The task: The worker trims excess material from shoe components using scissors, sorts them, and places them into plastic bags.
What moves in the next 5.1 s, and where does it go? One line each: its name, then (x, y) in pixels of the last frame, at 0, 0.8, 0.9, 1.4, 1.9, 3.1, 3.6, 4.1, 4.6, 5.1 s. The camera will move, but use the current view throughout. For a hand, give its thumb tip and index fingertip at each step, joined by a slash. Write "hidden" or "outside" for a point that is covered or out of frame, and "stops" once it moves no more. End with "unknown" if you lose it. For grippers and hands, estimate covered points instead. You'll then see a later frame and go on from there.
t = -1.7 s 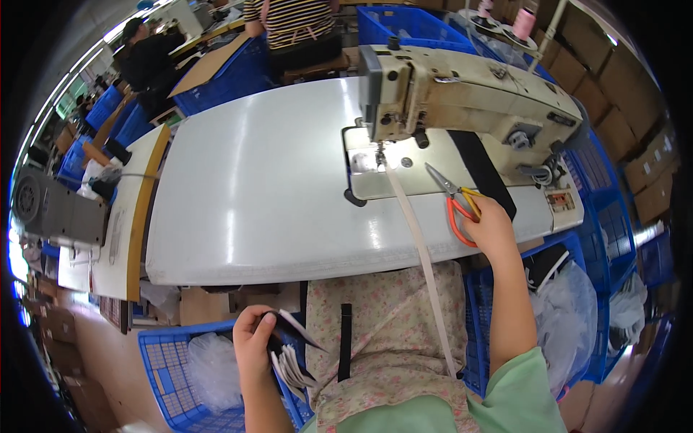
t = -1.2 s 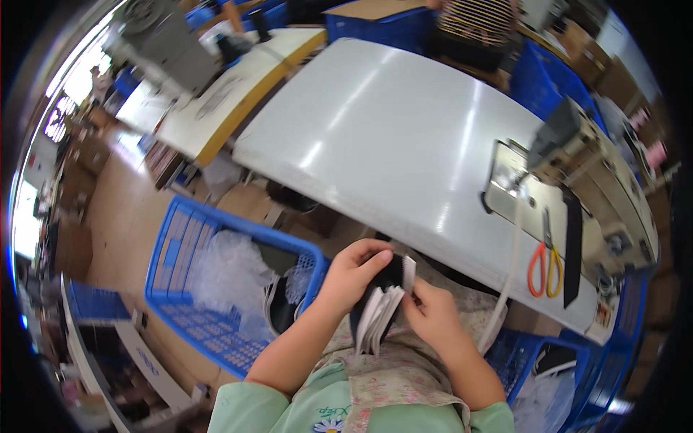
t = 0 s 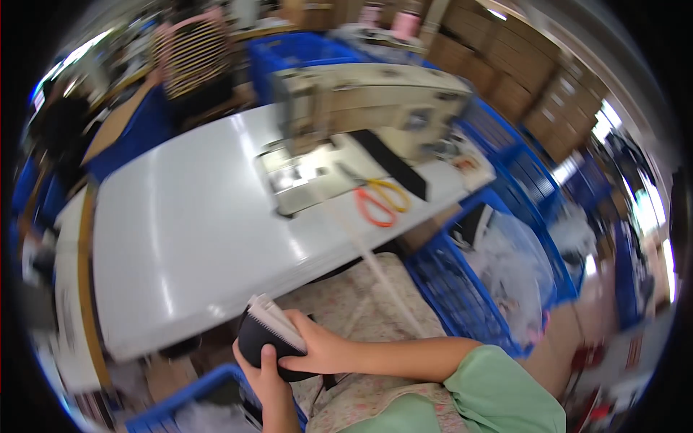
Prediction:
stack of short black shoe pieces with white edging: (273, 336) (542, 339) (537, 338) (566, 330) (548, 342) (515, 305) (522, 302) (501, 314) (512, 308) (488, 286)
clear plastic bag: hidden (528, 285) (528, 285) (524, 301) (497, 312) (484, 256) (503, 265) (504, 279) (498, 286) (492, 305)
left hand: (267, 345)/(248, 329) (481, 318)/(482, 313) (486, 331)/(488, 321) (530, 301)/(528, 299) (483, 333)/(485, 327) (511, 205)/(506, 220) (504, 261)/(498, 263) (506, 286)/(503, 291) (497, 339)/(514, 330) (523, 342)/(528, 337)
right hand: (288, 360)/(281, 315) (539, 337)/(544, 335) (539, 337)/(542, 336) (573, 328)/(568, 322) (551, 343)/(547, 336) (522, 316)/(526, 301) (516, 317)/(527, 306) (499, 327)/(502, 309) (516, 317)/(516, 308) (490, 284)/(497, 277)

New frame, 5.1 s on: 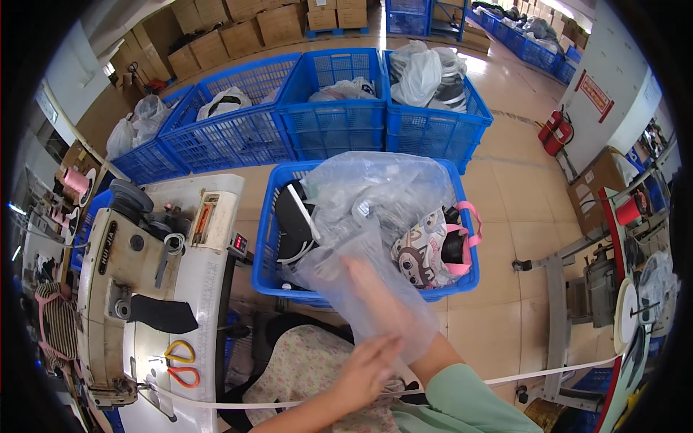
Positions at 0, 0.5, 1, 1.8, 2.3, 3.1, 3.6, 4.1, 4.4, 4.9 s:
stack of short black shoe pieces with white edging: (341, 279) hidden hidden hidden (317, 286) (307, 268) (301, 257) (302, 272) (306, 276) (306, 280)
clear plastic bag: (363, 292) (363, 306) (322, 253) (330, 287) (315, 287) (341, 288) (315, 270) (311, 276) (312, 282) (309, 285)
left hand: (392, 371)/(402, 347) (322, 317)/(342, 303) (355, 300)/(311, 246) (302, 289)/(363, 291) (352, 341)/(356, 329) (310, 279)/(315, 290) (282, 289)/(319, 290) (304, 290)/(342, 275) (327, 295)/(350, 282) (316, 305)/(347, 294)
right hand: (340, 276)/(342, 259) (403, 341)/(412, 295) (362, 278)/(354, 248) (328, 328)/(311, 314) (363, 300)/(354, 296) (332, 280)/(333, 272) (337, 297)/(342, 281) (338, 296)/(345, 290) (344, 292)/(347, 287) (347, 298)/(346, 291)

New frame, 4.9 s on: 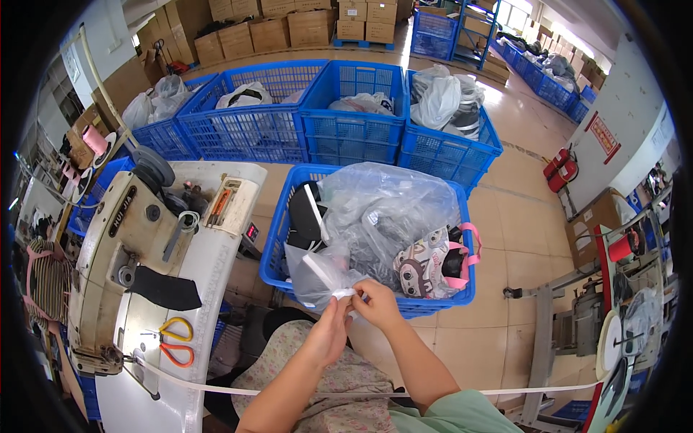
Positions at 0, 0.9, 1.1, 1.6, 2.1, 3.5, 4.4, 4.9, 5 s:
stack of short black shoe pieces with white edging: (321, 274) (379, 332) (377, 285) hidden hidden hidden hidden hidden hidden
clear plastic bag: (323, 278) (377, 321) (377, 285) hidden hidden hidden hidden hidden hidden
left hand: (330, 297)/(358, 293) (332, 318)/(353, 332) (236, 340)/(249, 330) (240, 384)/(248, 378) outside outside outside outside outside
right hand: (356, 296)/(356, 290) (373, 336)/(372, 319) (396, 279)/(398, 267) (460, 109)/(460, 110) (291, 392)/(276, 390) outside outside outside outside

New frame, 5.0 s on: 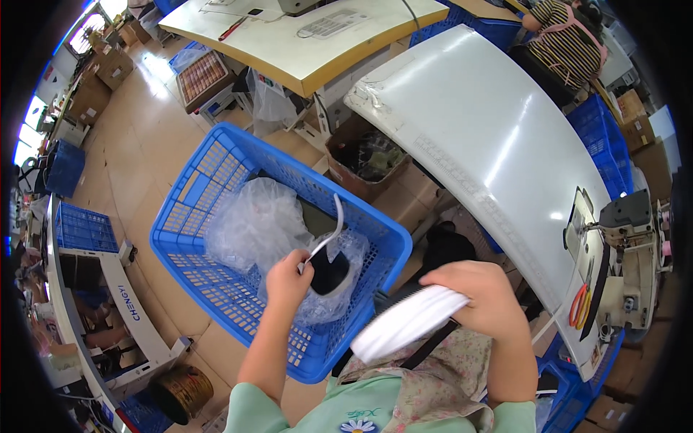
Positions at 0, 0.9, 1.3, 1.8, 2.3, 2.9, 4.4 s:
stack of long curved black shoe pieces with white edging: (409, 319) (517, 335) (537, 347) (552, 379) (575, 342) (585, 313) (588, 309)
curved black shoe piece with white edging: (328, 258) (501, 295) (520, 298) (523, 332) (567, 270) hidden hidden
clear plastic bag: (328, 290) (332, 266) (324, 260) (557, 179) (567, 230) (534, 312) (525, 322)
left hand: (307, 266)/(305, 258) (346, 241)/(332, 247) (297, 252)/(304, 244) (575, 89)/(577, 78) (608, 173)/(610, 167) (574, 251)/(559, 277) (554, 324)/(566, 284)
right hand: (445, 302)/(431, 280) (552, 334)/(560, 317) (570, 347)/(585, 328) (561, 369)/(574, 351) (583, 333)/(598, 313) (592, 305)/(596, 284) (561, 335)/(596, 285)

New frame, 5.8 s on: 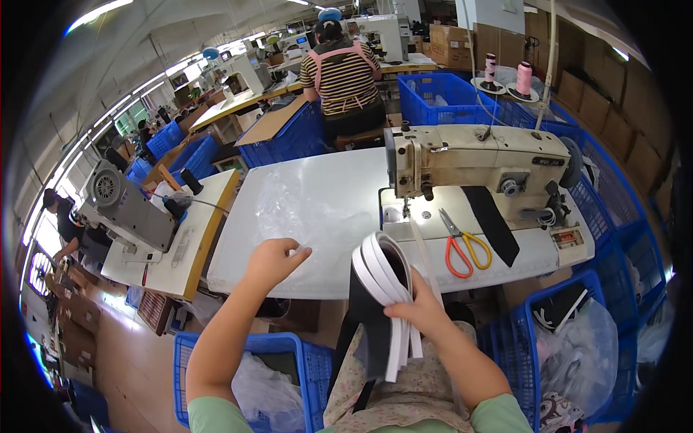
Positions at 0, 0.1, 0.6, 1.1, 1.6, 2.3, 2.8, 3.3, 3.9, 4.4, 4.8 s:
stack of long curved black shoe pieces with white edging: (384, 298) (366, 282) (322, 251) (310, 238) (286, 245) (300, 294) (377, 385) (391, 391) (389, 387) (377, 374) (384, 372)
clear plastic bag: (298, 211) (300, 211) (292, 221) (305, 239) (293, 255) (304, 310) (368, 390) (381, 383) (381, 378) (373, 362) (381, 362)
left hand: (307, 254)/(295, 250) (309, 255)/(298, 259) (350, 280)/(352, 263) (367, 307)/(374, 288) (269, 316)/(261, 288) (203, 348)/(200, 327) (259, 407)/(263, 397) (341, 380)/(362, 397) (384, 352)/(393, 345) (363, 329)/(375, 334) (372, 367)/(374, 350)
right hand: (389, 311)/(393, 265) (370, 294)/(382, 246) (326, 264)/(330, 238) (301, 236)/(327, 212) (322, 289)/(322, 256) (410, 303)/(411, 296) (454, 396)/(463, 385) (391, 306)/(394, 312) (372, 342)/(371, 324) (393, 338)/(391, 331) (391, 363)/(384, 327)

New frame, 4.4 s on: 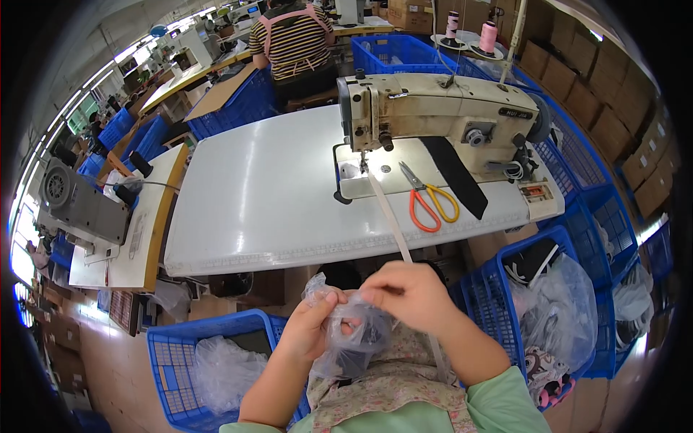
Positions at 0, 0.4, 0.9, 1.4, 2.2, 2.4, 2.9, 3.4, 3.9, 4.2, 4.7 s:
stack of long curved black shoe pieces with white edging: (355, 346) (361, 342) (355, 348) (331, 338) (529, 332) (557, 324) (546, 385) hidden hidden hidden hidden
clear plastic bag: (349, 333) (356, 332) (357, 337) (330, 342) (462, 335) (567, 340) (544, 381) hidden hidden hidden hidden
left hand: (331, 296)/(345, 300) (348, 339)/(347, 319) (336, 322)/(344, 305) (310, 355)/(309, 343) (374, 321)/(398, 295) (525, 277)/(525, 270) (516, 230)/(513, 237) (511, 230)/(506, 236) (489, 242)/(485, 250) (448, 258)/(449, 265) (309, 271)/(312, 269)
right hand: (367, 303)/(364, 296) (369, 332)/(355, 292) (344, 328)/(334, 306) (353, 363)/(353, 352) (486, 365)/(503, 331) (549, 385)/(563, 362) (564, 385)/(564, 381) unknown

